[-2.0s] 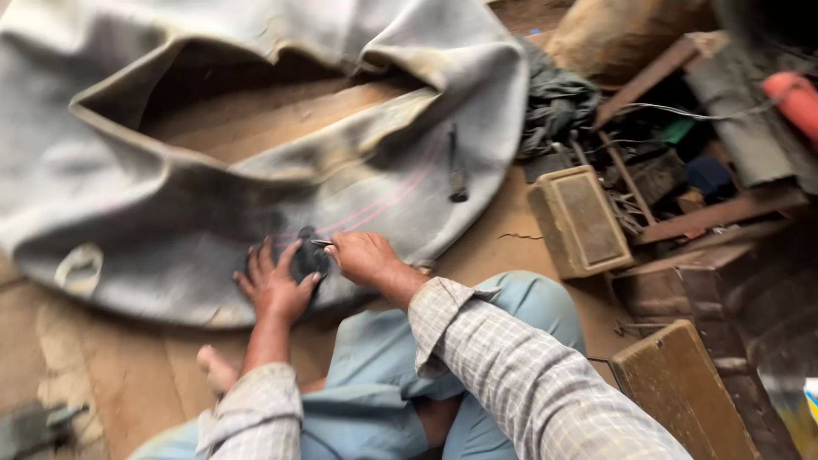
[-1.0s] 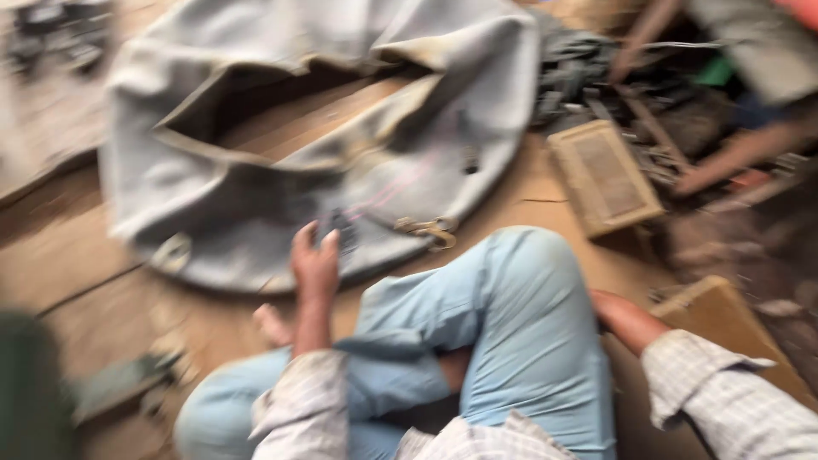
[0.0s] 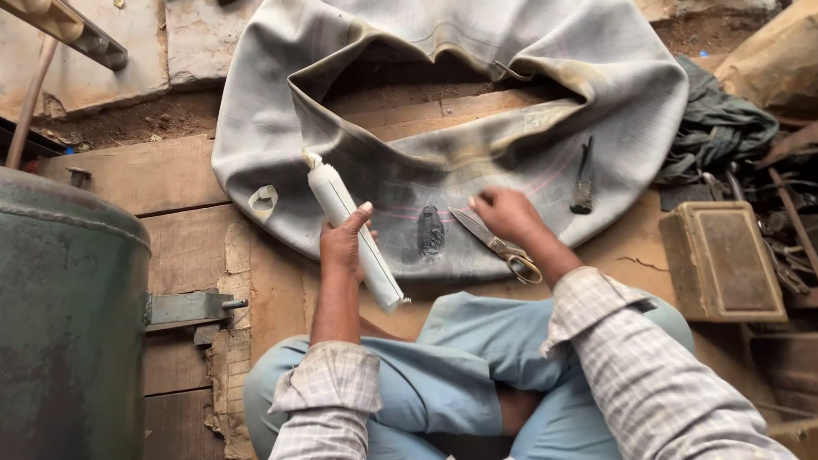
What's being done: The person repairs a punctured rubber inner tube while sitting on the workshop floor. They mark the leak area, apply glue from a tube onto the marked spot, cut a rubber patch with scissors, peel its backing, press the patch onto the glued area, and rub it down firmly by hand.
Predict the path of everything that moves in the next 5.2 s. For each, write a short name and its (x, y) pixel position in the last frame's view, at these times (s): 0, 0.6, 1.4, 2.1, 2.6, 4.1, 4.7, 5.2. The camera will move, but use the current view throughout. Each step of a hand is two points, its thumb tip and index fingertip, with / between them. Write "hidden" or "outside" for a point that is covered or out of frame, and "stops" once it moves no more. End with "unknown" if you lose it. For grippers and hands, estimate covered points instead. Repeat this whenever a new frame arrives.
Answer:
large scissors with brass handles: (496, 245) (495, 250) (507, 236) (497, 235) (501, 236) (497, 245) (512, 251) (474, 219)
white roll of patch rubber: (355, 234) (411, 256) (414, 264) (403, 261) (403, 258) (402, 255) (402, 250) (381, 225)
left hand: (370, 204)/(354, 202) (423, 227)/(421, 227) (422, 235)/(418, 238) (406, 230)/(400, 237) (405, 227)/(403, 232) (408, 228)/(400, 231) (411, 223)/(402, 225) (368, 190)/(372, 202)
right hand: (465, 197)/(473, 202) (446, 212)/(451, 224) (442, 214)/(455, 216) (434, 216)/(443, 217) (440, 214)/(448, 229) (444, 233)/(455, 235) (443, 241)/(453, 242) (466, 220)/(476, 214)

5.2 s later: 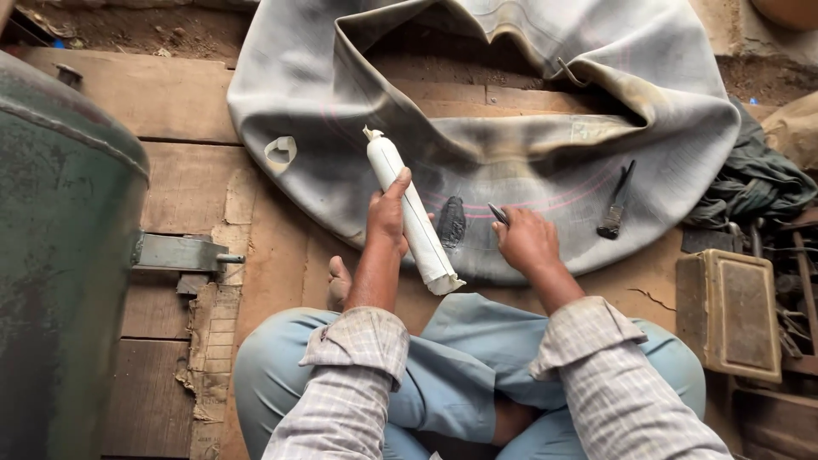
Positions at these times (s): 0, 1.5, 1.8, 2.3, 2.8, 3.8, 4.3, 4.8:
large scissors with brass handles: (509, 227) (521, 266) (521, 266) (519, 265) (513, 266) (426, 370) (420, 361) (425, 355)
white roll of patch rubber: (410, 212) (432, 211) (424, 215) (405, 215) (406, 224) (393, 232) stops
left hand: (408, 172)/(404, 185) (429, 197)/(416, 193) (428, 201)/(417, 195) (401, 203)/(381, 197) (412, 259)/(410, 254) (395, 257)/(394, 255) (398, 278)/(401, 275) (394, 280)/(400, 278)
right hand: (497, 226)/(506, 222) (438, 259)/(438, 252) (431, 266)/(451, 243) (529, 281)/(537, 276) (508, 277)/(517, 286) (442, 352)/(448, 397) (433, 337)/(436, 377) (434, 331)/(438, 372)

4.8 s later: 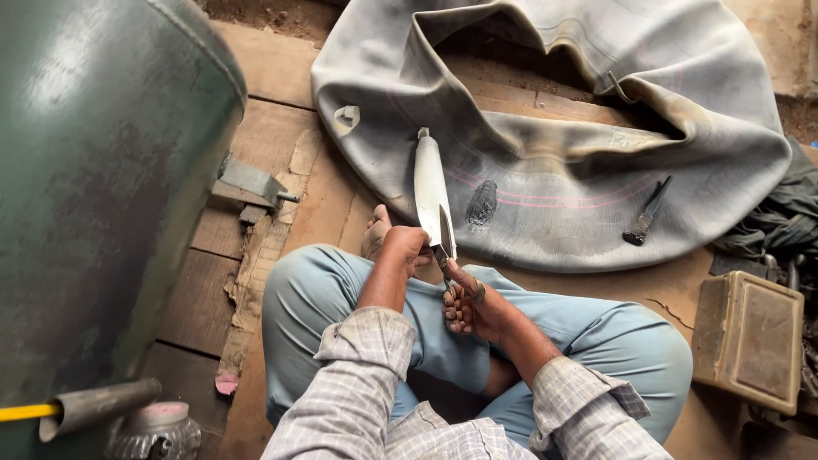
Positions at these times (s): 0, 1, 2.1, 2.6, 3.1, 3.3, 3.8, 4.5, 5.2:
large scissors with brass handles: (445, 262) (443, 253) (443, 240) (444, 237) (444, 228) (443, 227) (440, 229) (482, 282) (498, 326)
white roll of patch rubber: (433, 195) (434, 196) (436, 199) (438, 198) (439, 200) (439, 199) (440, 198) (502, 234) (509, 271)
black rubber strip with white backing: hidden hidden hidden hidden hidden hidden hidden (476, 269) (483, 290)
left hand: (428, 238)/(433, 240) (436, 224)/(438, 227) (431, 224)/(434, 224) (433, 221)/(437, 227) (430, 211)/(434, 213) (431, 212)/(434, 213) (419, 192)/(428, 199) (481, 242)/(486, 246) (488, 274)/(496, 272)
right hand: (456, 260)/(452, 302) (440, 272)/(455, 300) (437, 257)/(452, 286) (433, 257)/(450, 273) (436, 239)/(450, 270) (436, 238)/(449, 265) (428, 247)/(445, 269) (473, 307)/(465, 336) (467, 341)/(466, 363)

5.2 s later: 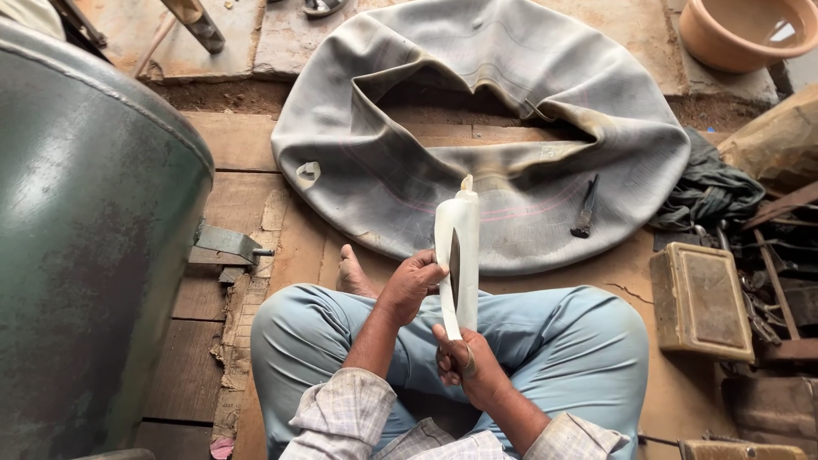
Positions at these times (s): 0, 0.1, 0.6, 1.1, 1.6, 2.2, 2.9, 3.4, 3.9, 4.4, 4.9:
large scissors with brass handles: (454, 300) (458, 300) (466, 310) (470, 304) (468, 305) (471, 306) (479, 289) (488, 282) (606, 274) hidden hidden
white roll of patch rubber: (463, 258) (470, 264) (478, 276) (482, 273) (484, 276) (491, 278) (507, 279) (507, 279) (503, 311) (517, 318) (505, 311)
black rubber strip with white backing: (445, 281) (449, 283) (456, 292) (462, 295) (461, 304) (461, 313) (464, 313) (467, 313) (490, 319) (504, 300) (485, 299)
left hand: (446, 266)/(453, 264) (449, 277)/(456, 275) (457, 286)/(462, 287) (461, 271)/(470, 273) (459, 275)/(467, 277) (461, 283)/(472, 282) (463, 291)/(475, 289) (468, 291)/(482, 289) (499, 323)/(504, 318) (502, 303)/(504, 302) (478, 284)/(487, 286)
right hand: (437, 326)/(444, 349) (448, 315)/(450, 345) (451, 330)/(454, 350) (452, 323)/(457, 346) (444, 328)/(450, 343) (450, 322)/(450, 334) (469, 312)/(466, 328) (482, 306)/(477, 326) (593, 255)/(591, 268) (638, 370)/(647, 375) (522, 272)/(533, 239)

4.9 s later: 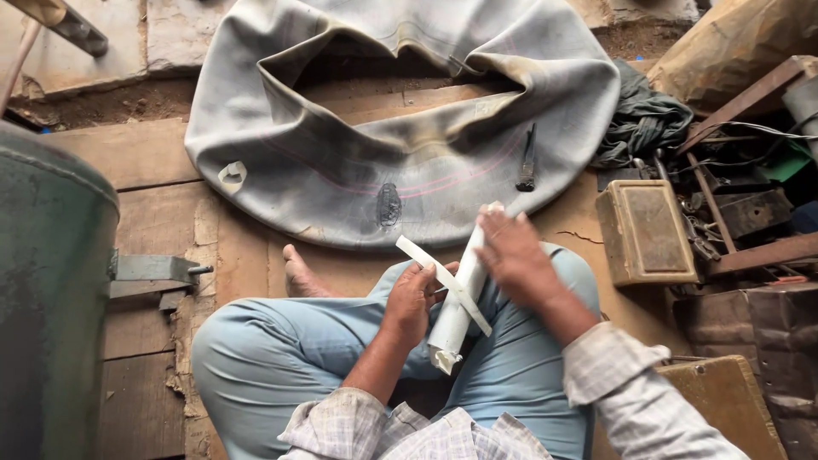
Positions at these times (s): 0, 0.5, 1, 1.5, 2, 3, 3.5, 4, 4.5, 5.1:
white roll of patch rubber: (465, 290) (479, 279) (688, 260) (665, 285) stops
black rubber strip with white backing: (444, 281) (438, 275) (430, 254) (399, 174) (402, 147) (381, 185) (389, 188) (386, 181) (384, 182) (445, 143)
left hand: (433, 267)/(444, 268) (424, 273)/(443, 271) (448, 260)/(449, 260) (387, 201)/(387, 192) (375, 161)/(379, 171) (383, 186)/(388, 192) (384, 190)/(386, 192) (366, 185)/(374, 186) (360, 188)/(369, 190) (354, 191)/(357, 192)
right hand: (475, 248)/(482, 211) (445, 343)/(477, 292) (655, 283)/(700, 243) (501, 209)/(498, 202) (422, 138)/(423, 128) (383, 185)/(385, 179) (395, 186)/(398, 189) (407, 175)/(403, 175) (405, 177)/(403, 167) (464, 117)/(463, 108)

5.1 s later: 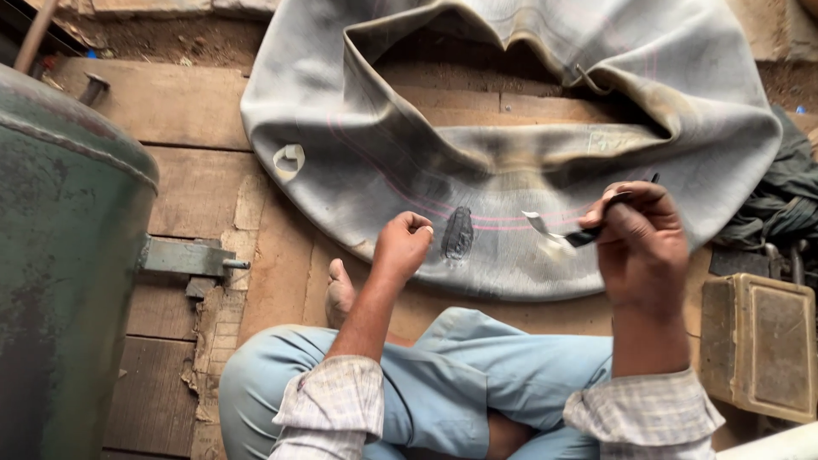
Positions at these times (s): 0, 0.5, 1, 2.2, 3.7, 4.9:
black rubber strip with white backing: (582, 234) (544, 241) (503, 234) (454, 235) (460, 234) (462, 234)
left hand: (427, 228)/(429, 228) (444, 254)/(433, 257) (460, 259)/(434, 246) (454, 269)/(432, 249) (459, 260)/(434, 251) (459, 262)/(433, 254)
right hand: (620, 209)/(624, 199) (541, 218)/(533, 205) (499, 234)/(493, 227) (461, 245)/(457, 243) (470, 248)/(465, 237) (470, 244)/(471, 234)

